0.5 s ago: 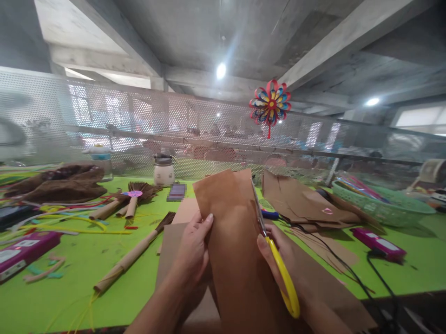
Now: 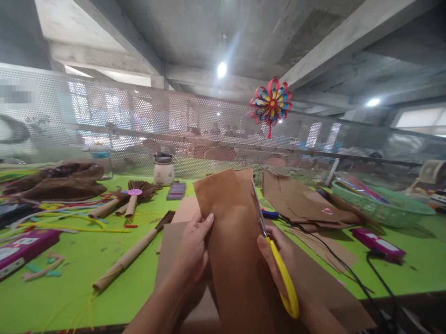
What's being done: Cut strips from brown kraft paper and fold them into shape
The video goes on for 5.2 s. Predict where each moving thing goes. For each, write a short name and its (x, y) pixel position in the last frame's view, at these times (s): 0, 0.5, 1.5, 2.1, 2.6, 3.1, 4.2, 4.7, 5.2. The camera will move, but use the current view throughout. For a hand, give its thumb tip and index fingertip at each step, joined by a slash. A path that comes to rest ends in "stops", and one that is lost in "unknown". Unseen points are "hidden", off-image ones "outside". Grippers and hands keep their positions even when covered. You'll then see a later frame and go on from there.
scissors with yellow and red handles: (268, 241) (268, 241) (269, 233) (271, 228) (271, 226) (275, 234) (283, 252) stops
narrow folded kraft paper piece: (234, 246) (235, 244) (237, 244) (237, 247) (238, 247) (237, 254) (296, 223) (299, 201) (306, 200)
left hand: (219, 216)/(215, 201) (218, 217)/(219, 204) (221, 218)/(218, 202) (224, 220)/(221, 203) (224, 220)/(221, 204) (223, 220)/(223, 208) (224, 218)/(220, 213) unknown
right hand: (258, 237)/(256, 233) (258, 237)/(256, 236) (257, 226)/(256, 225) (261, 220)/(258, 220) (260, 220)/(258, 221) (272, 235)/(272, 229) (287, 187)/(284, 188) (296, 181)/(297, 180) (304, 184)/(304, 185)

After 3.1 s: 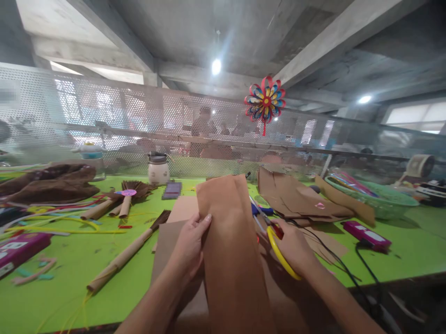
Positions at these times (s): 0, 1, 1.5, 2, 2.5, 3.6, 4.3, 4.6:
scissors with yellow and red handles: (269, 230) (278, 247) (278, 247) (278, 247) (278, 244) (305, 204) stops
narrow folded kraft paper piece: (231, 250) (291, 218) (294, 196) (300, 196) stops
large brown kraft paper sheet: (279, 297) (279, 297) (279, 297) (279, 297) (279, 297) (279, 297) (230, 294) (230, 276)
right hand: (266, 231)/(266, 226) (281, 184)/(278, 185) (291, 179)/(291, 177) (298, 181)/(298, 182) (300, 267)/(277, 242) (276, 214)/(272, 214) (261, 252)/(258, 257) (275, 233)/(270, 238)

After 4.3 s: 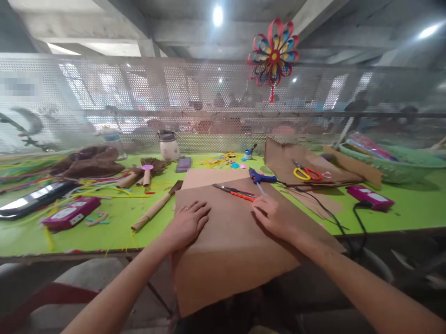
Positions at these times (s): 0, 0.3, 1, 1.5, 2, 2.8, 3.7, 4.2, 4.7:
large brown kraft paper sheet: (230, 237) (230, 226) (230, 226) (230, 226) (230, 226) (230, 226) (230, 226) (228, 222) (229, 230)
orange utility knife: (235, 192) (235, 192) (235, 192) (235, 192) (235, 192) (261, 173) (284, 173) (273, 177) (273, 177)
blue hot glue gun: (260, 178) (260, 178) (256, 177) (263, 175) (274, 173) (275, 170) stops
left hand: (208, 217)/(211, 208) (211, 211)/(214, 203) (210, 196)/(210, 196) (216, 200)/(217, 192) (214, 199)/(215, 193) (213, 199)/(215, 193) (209, 203)/(213, 196) (206, 187)/(207, 189) unknown
right hand: (256, 209)/(253, 213) (269, 195)/(266, 199) (263, 183)/(263, 179) (271, 180)/(271, 176) (279, 176)/(278, 175) (265, 177)/(270, 179) (290, 172)/(294, 174) (275, 180)/(275, 176) (256, 188)/(255, 182)

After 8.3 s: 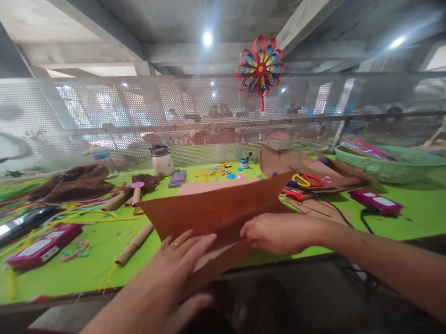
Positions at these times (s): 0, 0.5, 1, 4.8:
large brown kraft paper sheet: (220, 218) (229, 224) (229, 214) (226, 220)
left hand: (207, 293)/(216, 247) (190, 228)/(184, 224) (180, 227)/(174, 229) (179, 245)/(189, 234)

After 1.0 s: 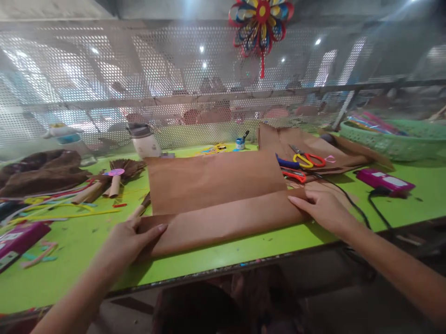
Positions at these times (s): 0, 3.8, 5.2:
left hand: (164, 221)/(158, 222) (164, 240)/(176, 227) (229, 273)/(224, 238)
right hand: (292, 198)/(291, 203) (292, 211)/(308, 219) (285, 209)/(289, 214)

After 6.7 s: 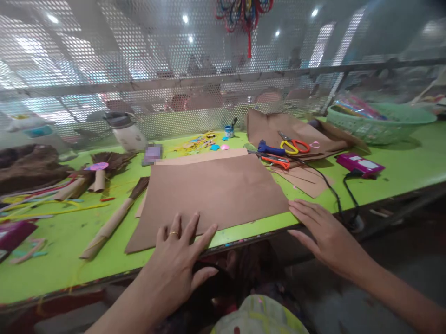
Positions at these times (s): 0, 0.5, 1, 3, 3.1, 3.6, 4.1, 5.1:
large brown kraft paper sheet: (206, 195) (209, 197) (206, 204) (200, 189) stops
orange utility knife: (272, 161) (272, 161) (272, 161) (261, 156) (265, 153) (297, 184) (312, 205) (321, 214)
left hand: (210, 263)/(216, 226) (219, 282)/(217, 233) (181, 313)/(179, 245) (231, 212)/(235, 198) (231, 212)/(235, 199) (229, 209)/(234, 196) (228, 209)/(237, 200) (231, 211)/(239, 202)
right hand: (292, 232)/(287, 211) (250, 253)/(240, 224) (241, 262)/(227, 233) (263, 159)/(264, 159) (269, 153)/(268, 154) (311, 186)/(299, 183) (330, 209)/(310, 202) (335, 218)/(316, 210)

